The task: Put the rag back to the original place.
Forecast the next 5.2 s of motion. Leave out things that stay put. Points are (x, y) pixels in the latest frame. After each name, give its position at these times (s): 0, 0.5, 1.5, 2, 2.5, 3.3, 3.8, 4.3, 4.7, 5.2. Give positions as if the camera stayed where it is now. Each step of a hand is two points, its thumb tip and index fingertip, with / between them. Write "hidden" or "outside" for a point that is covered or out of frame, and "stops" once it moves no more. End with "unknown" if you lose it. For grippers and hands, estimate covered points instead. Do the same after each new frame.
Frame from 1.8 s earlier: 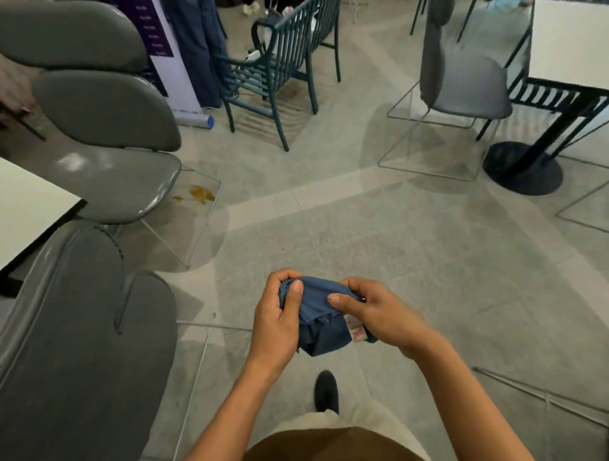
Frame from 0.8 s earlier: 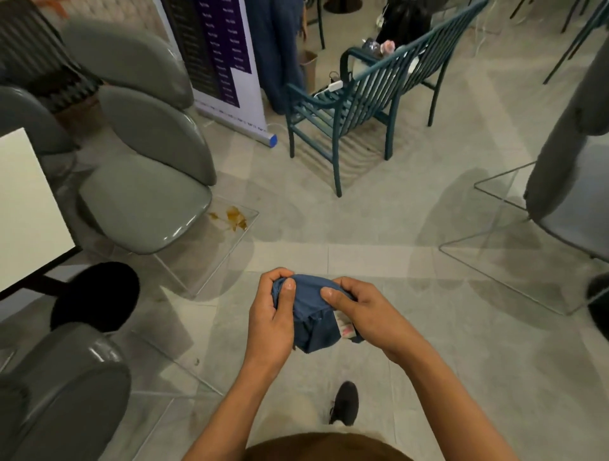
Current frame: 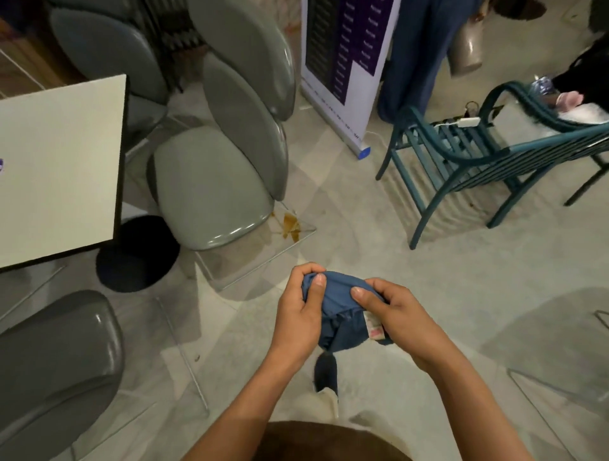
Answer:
blue rag: (343, 312) (343, 206) (360, 66) (317, 21) (285, 5) outside outside outside outside outside
left hand: (320, 276)/(327, 272) (320, 179)/(324, 177) (338, 52)/(341, 51) (298, 14)/(300, 12) outside outside outside outside outside outside
right hand: (353, 287)/(350, 300) (347, 182)/(347, 195) (360, 52)/(362, 57) (315, 8)/(314, 15) outside/(283, 4) outside outside outside outside outside

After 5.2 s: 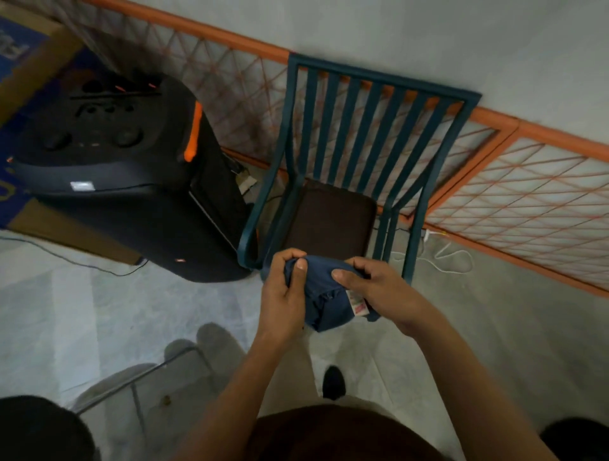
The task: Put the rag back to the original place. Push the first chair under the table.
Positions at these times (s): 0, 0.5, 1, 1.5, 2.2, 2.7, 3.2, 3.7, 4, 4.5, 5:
blue rag: (326, 294) (326, 227) (322, 252) (320, 254) (321, 248) (322, 248) (322, 248) (322, 248) (322, 248) (322, 248) hidden
left hand: (300, 260)/(306, 256) (311, 197)/(313, 198) (310, 231)/(312, 230) (314, 232)/(314, 231) (318, 232)/(316, 222) (320, 218)/(320, 201) (309, 180)/(308, 156) (272, 131)/(264, 93) (224, 110)/(200, 60) outside outside
right hand: (332, 268)/(334, 280) (331, 207)/(331, 215) (326, 238)/(332, 244) (325, 238)/(327, 240) (329, 231)/(334, 222) (332, 217)/(334, 207) (333, 172)/(336, 156) (316, 101)/(315, 66) (273, 62)/(261, 16) (6, 180)/outside outside

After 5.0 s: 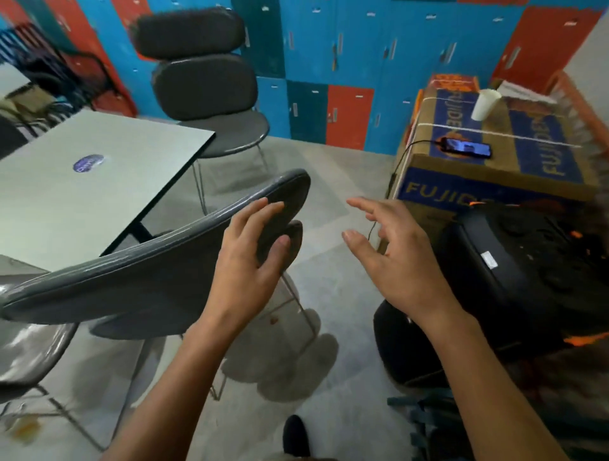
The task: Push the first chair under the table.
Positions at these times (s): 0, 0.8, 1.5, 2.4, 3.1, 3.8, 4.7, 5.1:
gray padded chair with wire legs: (167, 280) (167, 280) (211, 252) (215, 245) (241, 212) (238, 206) (250, 175) (250, 175)
left hand: (286, 239)/(281, 203) (186, 248)/(159, 227) (158, 253)/(117, 244) (178, 241)/(129, 259) (225, 207)/(182, 231) (224, 203)/(184, 229) (245, 161)/(212, 185) (220, 159)/(197, 178)
right hand: (347, 230)/(349, 198) (240, 208)/(232, 183) (228, 228)/(231, 189) (237, 219)/(235, 189) (263, 182)/(255, 155) (258, 176)/(252, 161) (263, 138)/(252, 129) (263, 140)/(252, 130)

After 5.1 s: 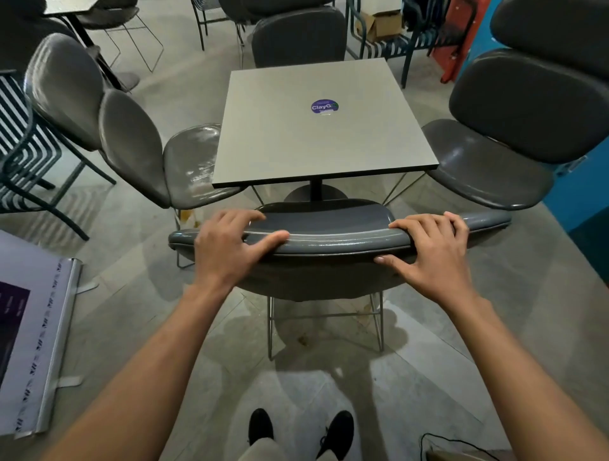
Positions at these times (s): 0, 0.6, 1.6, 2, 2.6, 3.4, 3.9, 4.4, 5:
gray padded chair with wire legs: (328, 263) (323, 246) (340, 259) stops
left hand: (283, 230)/(261, 219) (227, 199)/(227, 217) (184, 273)/(171, 240) (87, 299)/(80, 268) (44, 263)/(36, 238) (11, 139)/(7, 122) outside (18, 64)/(23, 54) (53, 32)/(61, 30)
right hand: (379, 253)/(394, 225) (364, 242)/(383, 218) (254, 265)/(263, 229) (101, 295)/(113, 250) (47, 248)/(66, 216) (24, 128)/(46, 115) (2, 86)/(28, 77) (27, 56)/(47, 51) (51, 37)/(70, 38)

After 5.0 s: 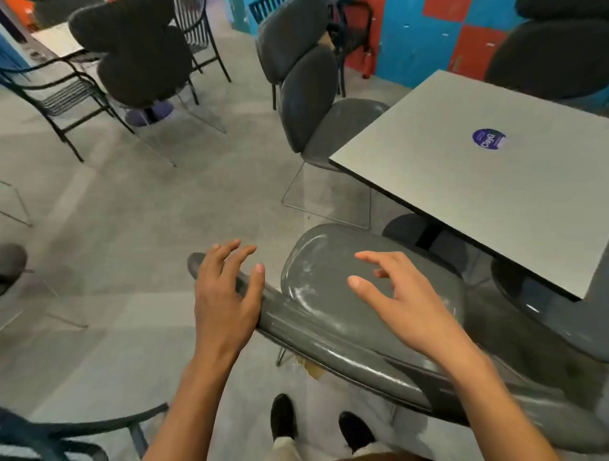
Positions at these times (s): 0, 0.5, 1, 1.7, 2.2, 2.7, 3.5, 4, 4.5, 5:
gray padded chair with wire legs: (366, 337) (366, 337) (350, 322) (350, 319) (360, 317) (338, 305) (361, 293) (345, 292) (356, 289) (356, 288)
left hand: (259, 266)/(254, 249) (266, 265)/(274, 253) (281, 283)/(286, 267) (300, 309)/(271, 319) (306, 305)/(270, 310) (265, 276)/(245, 272) (298, 225)/(273, 236) (268, 237)/(249, 251) (289, 224)/(271, 240) (288, 227)/(271, 242)
right hand: (353, 278)/(354, 252) (328, 339)/(362, 303) (337, 381)/(383, 339) (332, 382)/(390, 359) (328, 367)/(396, 356) (277, 338)/(335, 358) (307, 293)/(367, 307) (281, 310)/(339, 323) (308, 294)/(366, 313) (305, 295)/(363, 313)

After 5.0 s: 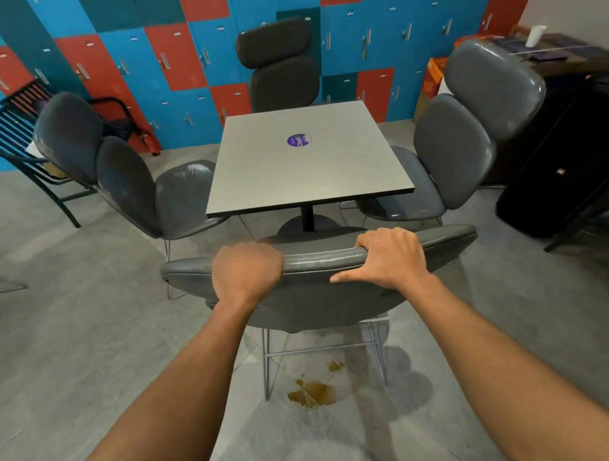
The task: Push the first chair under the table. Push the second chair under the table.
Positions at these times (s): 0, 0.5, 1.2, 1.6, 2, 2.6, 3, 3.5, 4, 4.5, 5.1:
gray padded chair with wire legs: (314, 285) (316, 281) (302, 294) (343, 289) stops
left hand: (267, 249)/(261, 274) (267, 244)/(262, 269) (264, 257)/(262, 272) (164, 274)/(171, 257) (43, 285)/(52, 268) (12, 247)/(7, 230) (8, 202)/(3, 188) outside (19, 125)/(22, 113) (52, 107)/(64, 101) (46, 106)/(66, 112)
right hand: (330, 273)/(365, 256) (331, 270)/(365, 252) (321, 285)/(350, 261) (207, 273)/(234, 249) (70, 277)/(90, 247) (32, 235)/(57, 213) (26, 191)/(48, 176) (12, 154)/(34, 144) (20, 125)/(41, 123) (32, 110)/(60, 109) (35, 118)/(67, 123)

